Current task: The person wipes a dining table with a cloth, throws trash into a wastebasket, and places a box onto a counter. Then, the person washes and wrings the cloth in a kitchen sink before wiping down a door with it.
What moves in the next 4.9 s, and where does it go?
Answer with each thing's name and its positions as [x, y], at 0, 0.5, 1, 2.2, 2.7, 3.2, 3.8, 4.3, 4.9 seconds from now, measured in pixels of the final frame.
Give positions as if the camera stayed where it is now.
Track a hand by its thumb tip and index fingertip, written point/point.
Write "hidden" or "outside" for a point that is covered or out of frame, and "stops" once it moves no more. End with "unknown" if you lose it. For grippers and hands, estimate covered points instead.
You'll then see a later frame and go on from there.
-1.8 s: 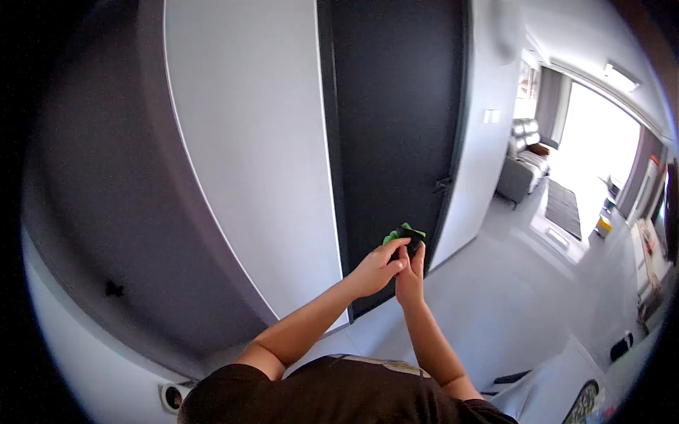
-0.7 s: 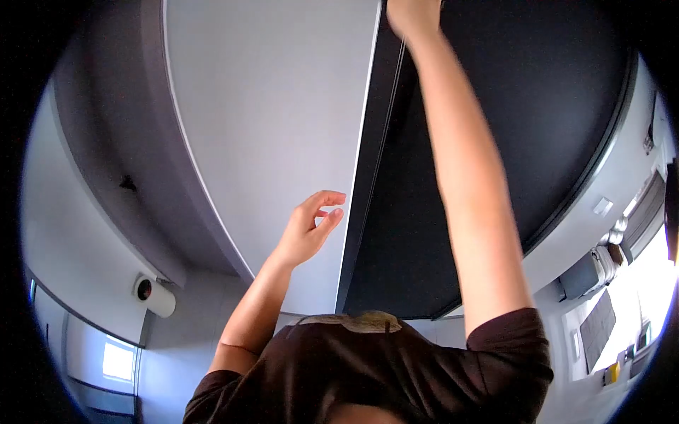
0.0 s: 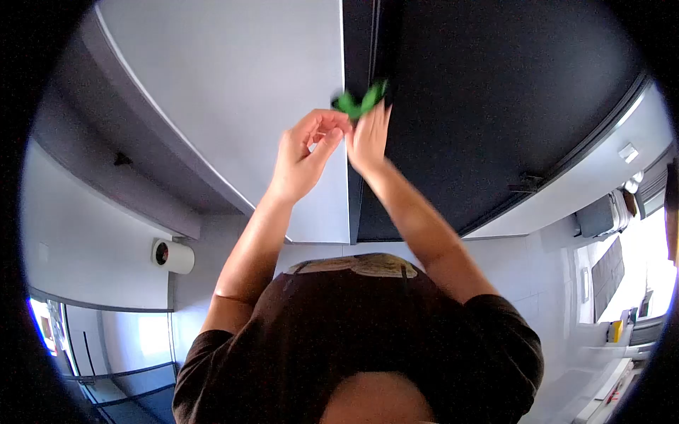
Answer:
left hand: [336, 130]/[344, 120] [347, 133]/[355, 123] [380, 109]/[386, 100] outside outside outside outside outside [578, 20]/[581, 25]
right hand: [342, 119]/[367, 94] [353, 118]/[370, 91] outside unknown

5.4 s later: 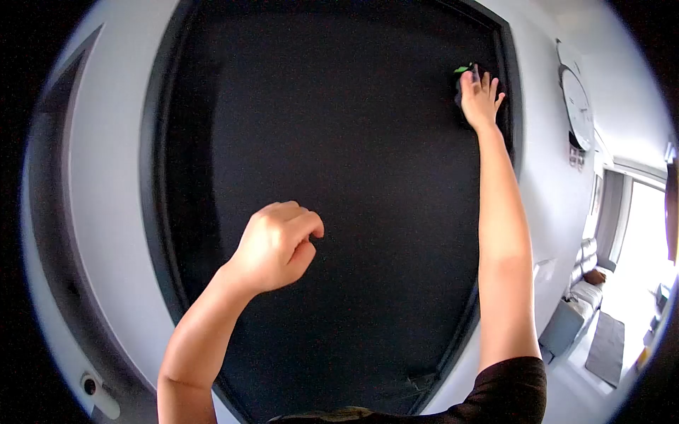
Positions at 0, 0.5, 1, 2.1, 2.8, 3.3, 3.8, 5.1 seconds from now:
dark gray and green cloth: [470, 89] [236, 45] [193, 180] [437, 142] [225, 353] [221, 265] [228, 294] [498, 176]
left hand: [300, 238]/[311, 235] [181, 269]/[190, 267] [203, 279]/[212, 273] [280, 271]/[276, 229] [172, 302]/[161, 273] [220, 294]/[211, 265] [187, 281]/[198, 258] [385, 312]/[370, 288]
right hand: [462, 74]/[477, 65] [224, 51]/[217, 32] [203, 198]/[181, 174] [428, 141]/[442, 116] [220, 353]/[217, 349] [236, 242]/[229, 236] [218, 300]/[207, 269] [503, 189]/[506, 175]

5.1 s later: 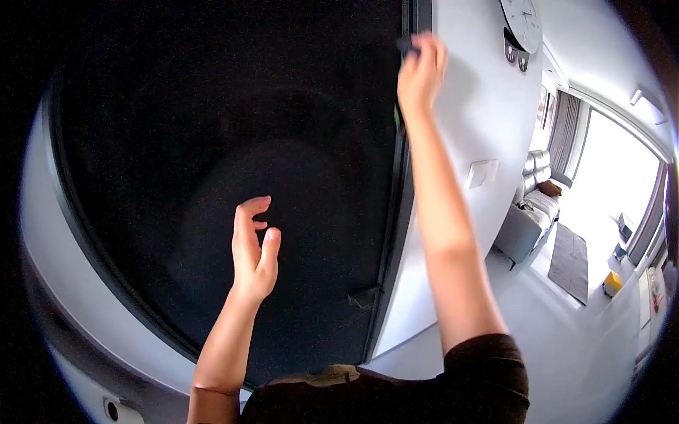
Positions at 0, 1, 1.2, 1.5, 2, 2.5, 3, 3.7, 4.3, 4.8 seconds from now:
dark gray and green cloth: [407, 66] [396, 235] [407, 138] [404, 14] [392, 15] [290, 116] [181, 305] [367, 240] [193, 310] [223, 286]
left hand: [280, 227]/[268, 204] [314, 250]/[312, 243] [336, 233]/[330, 223] [360, 190]/[349, 181] [358, 190]/[353, 187] [221, 327]/[225, 325] [162, 401]/[171, 404] [255, 326]/[260, 329] [187, 365]/[194, 368] [201, 344]/[205, 346]
right hand: [416, 80]/[416, 64] [387, 238]/[386, 215] [398, 142]/[403, 110] outside outside [255, 95]/[274, 57] [173, 308]/[155, 306] [360, 226]/[385, 207] [199, 317]/[177, 313] [223, 286]/[201, 276]

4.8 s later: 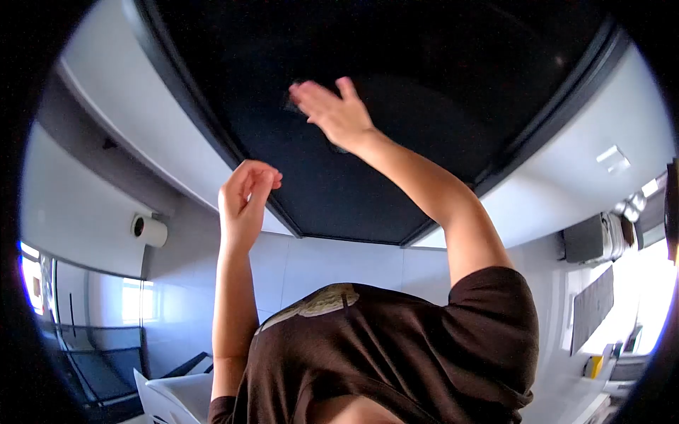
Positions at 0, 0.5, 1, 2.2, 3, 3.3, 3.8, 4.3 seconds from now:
dark gray and green cloth: [318, 112] [478, 166] [295, 150] [162, 284] [106, 308] [87, 305] [70, 305] [58, 282]
left hand: [270, 171]/[274, 175] [364, 167]/[363, 170] [237, 196]/[241, 198] [163, 304]/[164, 302] [108, 320]/[105, 317] [90, 315]/[87, 307] [69, 314]/[68, 309] [52, 279]/[53, 279]
right hand: [319, 112]/[297, 96] [468, 144]/[496, 149] [288, 155]/[272, 141] [162, 262]/[154, 273] [103, 292]/[101, 297] [86, 294]/[85, 298] [69, 295]/[69, 298] [58, 277]/[56, 279]

